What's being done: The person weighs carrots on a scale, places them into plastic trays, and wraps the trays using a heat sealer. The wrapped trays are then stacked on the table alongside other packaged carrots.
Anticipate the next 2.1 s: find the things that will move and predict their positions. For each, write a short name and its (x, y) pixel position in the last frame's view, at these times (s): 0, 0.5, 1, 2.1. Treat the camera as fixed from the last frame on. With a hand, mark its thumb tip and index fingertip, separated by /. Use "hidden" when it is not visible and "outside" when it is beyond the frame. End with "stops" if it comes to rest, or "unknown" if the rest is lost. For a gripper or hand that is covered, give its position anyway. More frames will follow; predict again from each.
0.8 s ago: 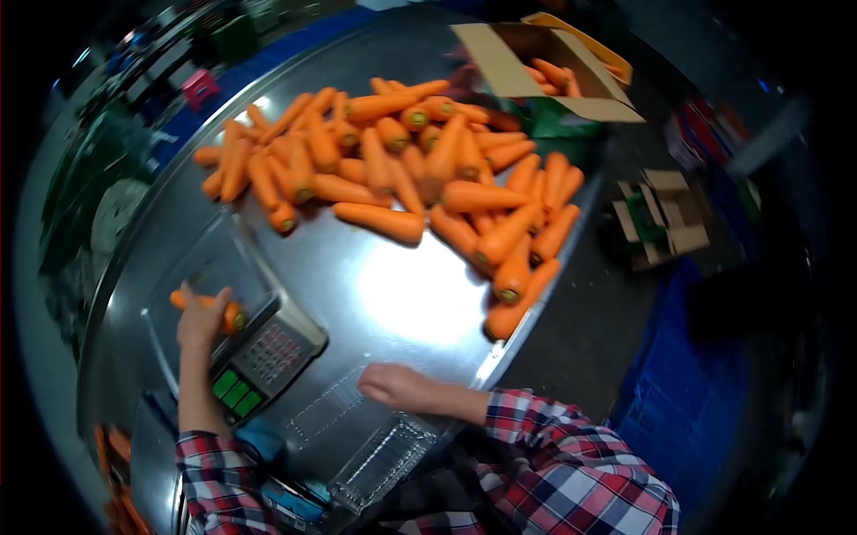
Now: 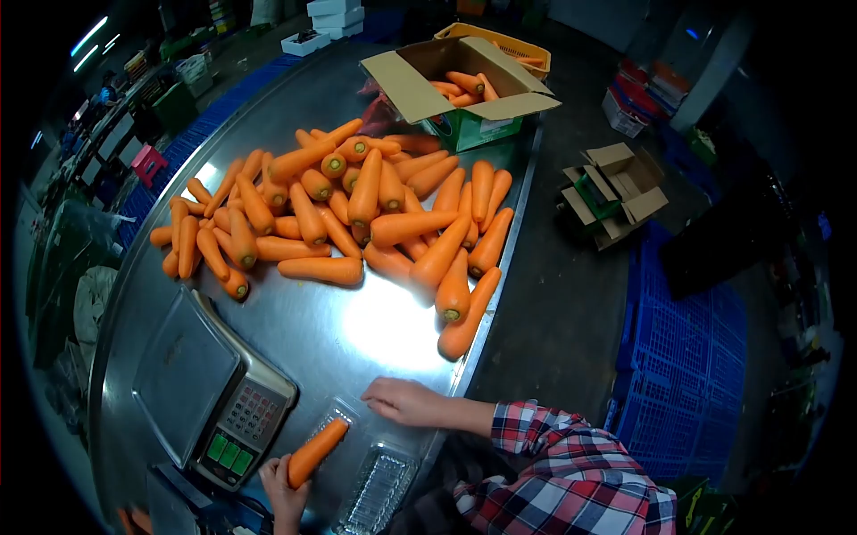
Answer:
orange carrot: (317, 451) (314, 451) (291, 462) (304, 458)
orange carrot: (482, 190) (481, 185) (389, 422) (320, 472)
left hand: (304, 485)/(286, 459) (294, 476)/(275, 458) (394, 468)/(356, 429) (320, 490)/(296, 480)
right hand: (375, 401)/(370, 397) (476, 197)/(491, 194) (405, 382)/(391, 390) (336, 446)/(310, 428)

